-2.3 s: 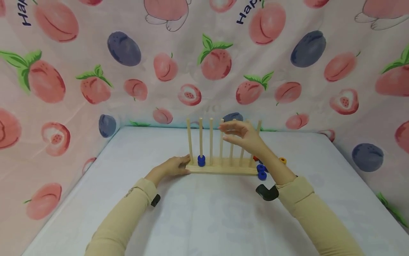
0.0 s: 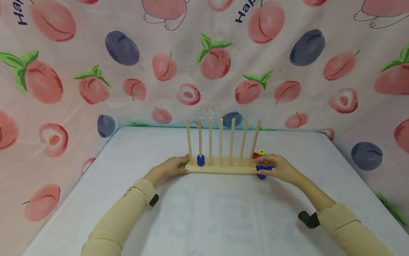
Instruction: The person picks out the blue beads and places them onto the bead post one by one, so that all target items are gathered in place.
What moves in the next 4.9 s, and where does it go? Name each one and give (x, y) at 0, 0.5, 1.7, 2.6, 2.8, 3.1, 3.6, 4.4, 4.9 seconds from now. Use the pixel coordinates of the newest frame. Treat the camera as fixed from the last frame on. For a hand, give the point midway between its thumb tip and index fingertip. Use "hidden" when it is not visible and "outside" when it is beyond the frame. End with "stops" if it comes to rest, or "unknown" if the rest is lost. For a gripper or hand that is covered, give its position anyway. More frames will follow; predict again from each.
blue ring bead: (261, 176) (261, 176) (261, 176) (261, 175) (260, 175) (260, 175) (260, 177) (249, 173) (241, 167)
right hand: (257, 167) (262, 169) (263, 174) (262, 175) (261, 175) (262, 176) (261, 177) (250, 173) (240, 169)

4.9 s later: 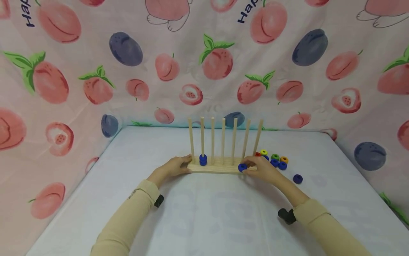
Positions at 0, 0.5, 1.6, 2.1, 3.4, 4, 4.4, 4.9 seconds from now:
blue ring bead: (243, 167) (234, 164) (216, 156) (212, 151) (205, 130) (204, 120) (203, 118) (202, 115)
right hand: (242, 168) (234, 164) (217, 156) (212, 152) (207, 130) (205, 121) (204, 118) (203, 115)

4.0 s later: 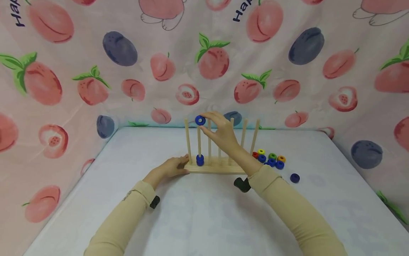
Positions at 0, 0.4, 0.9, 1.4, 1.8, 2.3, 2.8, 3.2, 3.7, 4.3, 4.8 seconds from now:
blue ring bead: (200, 120) (200, 118) (199, 115) (199, 116) (200, 154) stops
right hand: (201, 121) (200, 118) (199, 115) (199, 116) (199, 116) (200, 116) (200, 115) (205, 112) (208, 120) (216, 137) (230, 148)

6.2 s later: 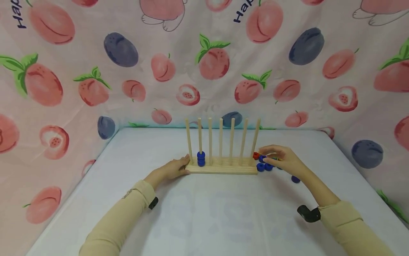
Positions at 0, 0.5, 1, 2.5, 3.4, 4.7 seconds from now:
right hand: (262, 155) (267, 156) (270, 160) (271, 167) (270, 167) (269, 162)

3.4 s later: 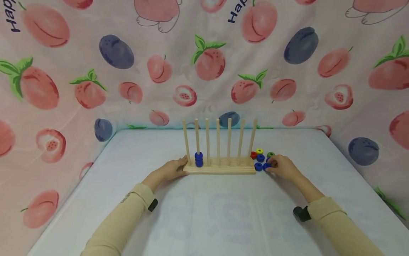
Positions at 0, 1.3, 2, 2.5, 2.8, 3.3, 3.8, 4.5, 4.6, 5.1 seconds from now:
blue ring bead: (267, 166) (265, 161) (261, 160) (252, 162) (247, 161) (234, 160) (222, 159) (214, 155) (213, 155) (209, 148)
right hand: (268, 167) (266, 161) (261, 161) (252, 161) (248, 161) (234, 160) (223, 159) (214, 155) (214, 155) (209, 149)

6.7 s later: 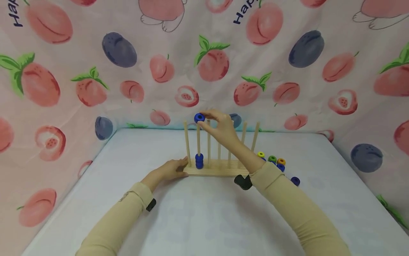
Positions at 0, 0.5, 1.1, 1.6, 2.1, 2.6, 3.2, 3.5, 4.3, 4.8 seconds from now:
blue ring bead: (199, 118) (199, 117) (199, 119) (199, 153) stops
right hand: (200, 118) (200, 117) (199, 118) (199, 118) (204, 121) (212, 124) (231, 136) (243, 140) (273, 151) (282, 153)

